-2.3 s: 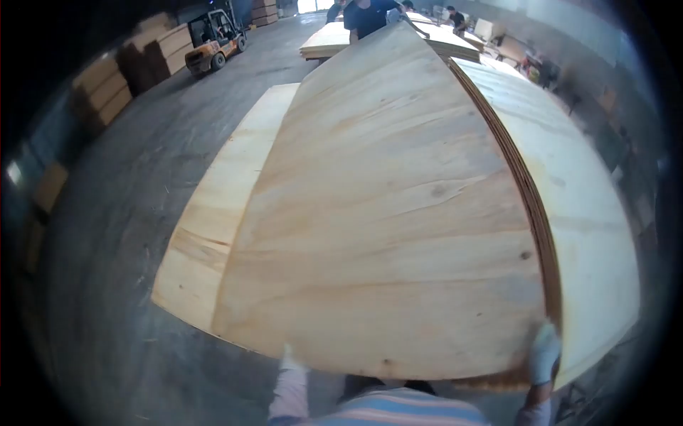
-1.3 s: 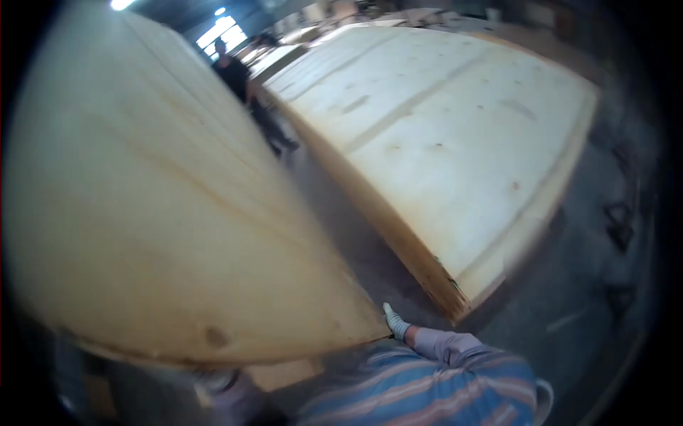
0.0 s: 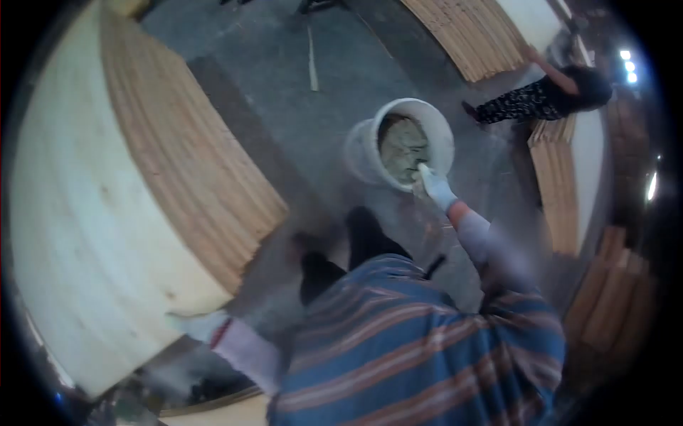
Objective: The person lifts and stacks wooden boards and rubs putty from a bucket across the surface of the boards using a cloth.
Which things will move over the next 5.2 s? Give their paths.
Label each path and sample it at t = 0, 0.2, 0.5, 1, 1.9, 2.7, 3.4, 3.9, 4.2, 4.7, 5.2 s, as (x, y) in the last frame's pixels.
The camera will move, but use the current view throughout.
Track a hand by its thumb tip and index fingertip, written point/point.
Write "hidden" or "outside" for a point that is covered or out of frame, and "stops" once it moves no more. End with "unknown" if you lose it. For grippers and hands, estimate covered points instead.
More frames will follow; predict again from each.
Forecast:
large plywood sheet: (75, 218) (70, 249) stops
putty-covered scraper: (418, 183) (406, 167) (409, 159) (410, 154) (371, 90) (41, 225) (106, 371) (72, 331) (85, 351) (94, 354) (61, 321)
left hand: (170, 314)/(169, 300) (163, 308)/(170, 306) (154, 319)/(156, 337) (161, 323)/(150, 320) (180, 301)/(157, 294) (95, 355)/(88, 355) (96, 372)/(86, 366) (88, 371)/(82, 369) (88, 374)/(83, 371) (87, 377)/(82, 373) (84, 379)/(79, 377)
right hand: (416, 171)/(410, 176) (408, 175)/(404, 169) (410, 168)/(406, 165) (406, 162)/(404, 158) (385, 88)/(365, 78) (33, 219)/(34, 213) (102, 370)/(98, 364) (70, 335)/(71, 328) (79, 347)/(79, 339) (87, 352)/(87, 346) (56, 322)/(56, 316)

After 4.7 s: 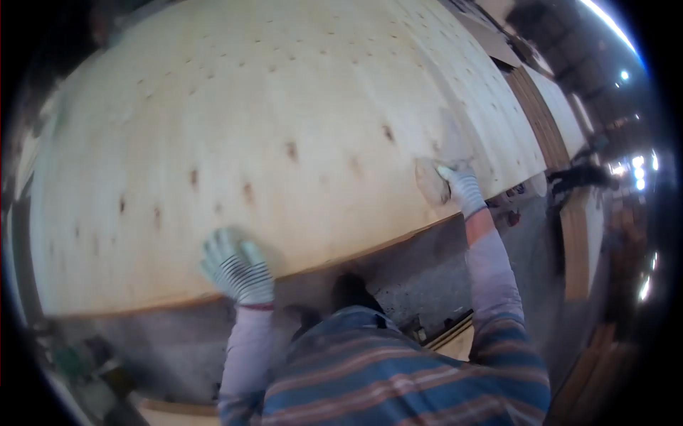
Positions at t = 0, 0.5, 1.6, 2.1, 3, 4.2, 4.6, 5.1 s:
putty-covered scraper: (435, 178) (332, 113) (158, 136) (119, 267) (81, 219) (47, 163) (45, 290) (48, 286)
left hand: (245, 246)/(223, 231) (138, 272)/(121, 261) (75, 236)/(66, 231) (69, 254)/(63, 243) (47, 288)/(41, 283) (35, 270)/(32, 266) (37, 271)/(32, 266) (35, 277)/(32, 268)
right hand: (438, 165)/(441, 162) (335, 102)/(347, 100) (154, 130)/(162, 125) (112, 254)/(117, 246) (74, 207)/(80, 202) (45, 164)/(48, 160) (47, 300)/(48, 294) (48, 290)/(48, 284)

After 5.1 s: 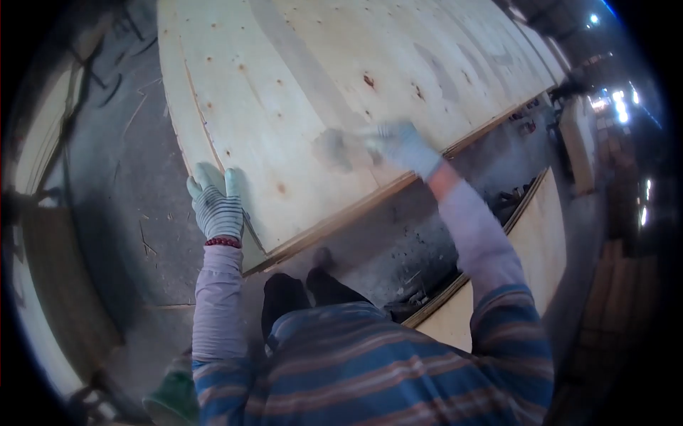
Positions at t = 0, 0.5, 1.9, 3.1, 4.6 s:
putty-covered scraper: (344, 148) (346, 132) (406, 422) (398, 365) (502, 324)
left hand: (231, 173)/(197, 167) (196, 245)/(175, 220) (421, 365)/(433, 361) (439, 344)/(448, 344) (509, 272)/(514, 269)
right hand: (366, 143)/(358, 135) (355, 103)/(356, 100) outside/(406, 425) (396, 371)/(393, 371) (503, 326)/(500, 327)

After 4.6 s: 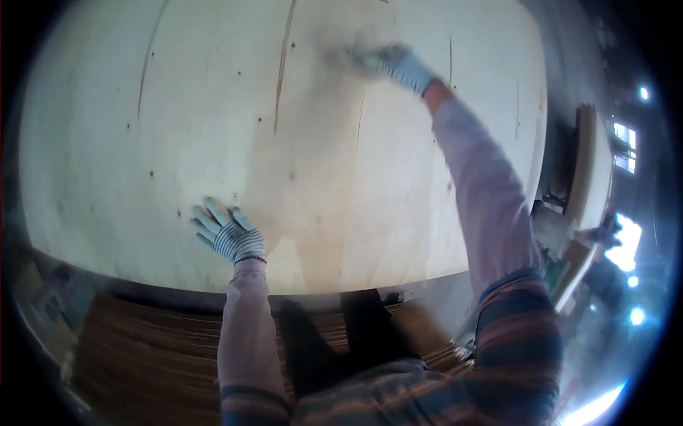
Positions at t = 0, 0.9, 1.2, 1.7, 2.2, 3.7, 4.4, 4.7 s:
putty-covered scraper: (354, 60) (239, 250) (250, 308) (44, 144) (53, 98) (37, 263) (32, 249) (28, 293)
left hand: (236, 208)/(207, 199) (142, 249)/(124, 241) (139, 251)/(124, 239) (49, 214)/(42, 210) (49, 212)/(42, 208) (29, 230)/(25, 219) (26, 224)/(27, 218) (17, 228)/(19, 220)
right hand: (364, 62)/(362, 58) (243, 241)/(242, 231) (238, 305)/(242, 295) (41, 136)/(43, 127) (51, 100)/(56, 96) (36, 260)/(36, 253) (33, 257)/(34, 253) (29, 299)/(30, 288)

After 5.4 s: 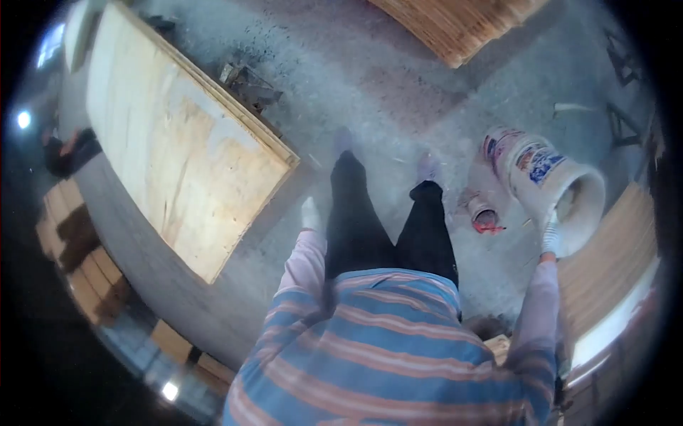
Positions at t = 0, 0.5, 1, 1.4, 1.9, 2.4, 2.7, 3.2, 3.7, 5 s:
large plywood sheet: (160, 144) (153, 122) (164, 80) (89, 99) (66, 166) hidden hidden hidden hidden hidden
left hand: (308, 196)/(316, 198) (263, 168)/(279, 166) (268, 166)/(287, 163) (267, 156)/(284, 154) (211, 239)/(215, 222) (217, 252)/(228, 236) (227, 245)/(244, 235) (166, 271)/(182, 256) outside unknown
right hand: (555, 213)/(554, 209) (442, 141)/(442, 140) (270, 149)/(281, 147) (269, 39)/(277, 41) (234, 10)/(254, 8) unknown

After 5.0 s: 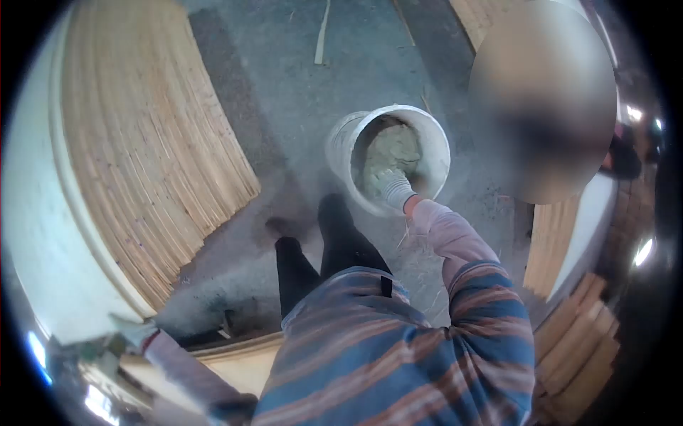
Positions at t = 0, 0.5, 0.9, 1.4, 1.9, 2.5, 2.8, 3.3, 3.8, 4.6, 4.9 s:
large plywood sheet: (43, 213) (86, 316) (60, 299) (51, 200) stops
putty-covered scraper: (382, 178) (376, 177) (368, 175) hidden (18, 177) (69, 338) (74, 352) (73, 339) hidden (41, 319) (64, 349)
left hand: (109, 311)/(114, 311) (102, 321)/(112, 313) (113, 299)/(119, 292) (83, 349)/(76, 348) (63, 331)/(57, 328) (67, 330)/(59, 324) (61, 330)/(55, 324) (60, 330)/(54, 327) (54, 335)/(50, 332) stops
right hand: (382, 187)/(378, 179) (373, 164)/(376, 159) (381, 166)/(370, 149) unknown

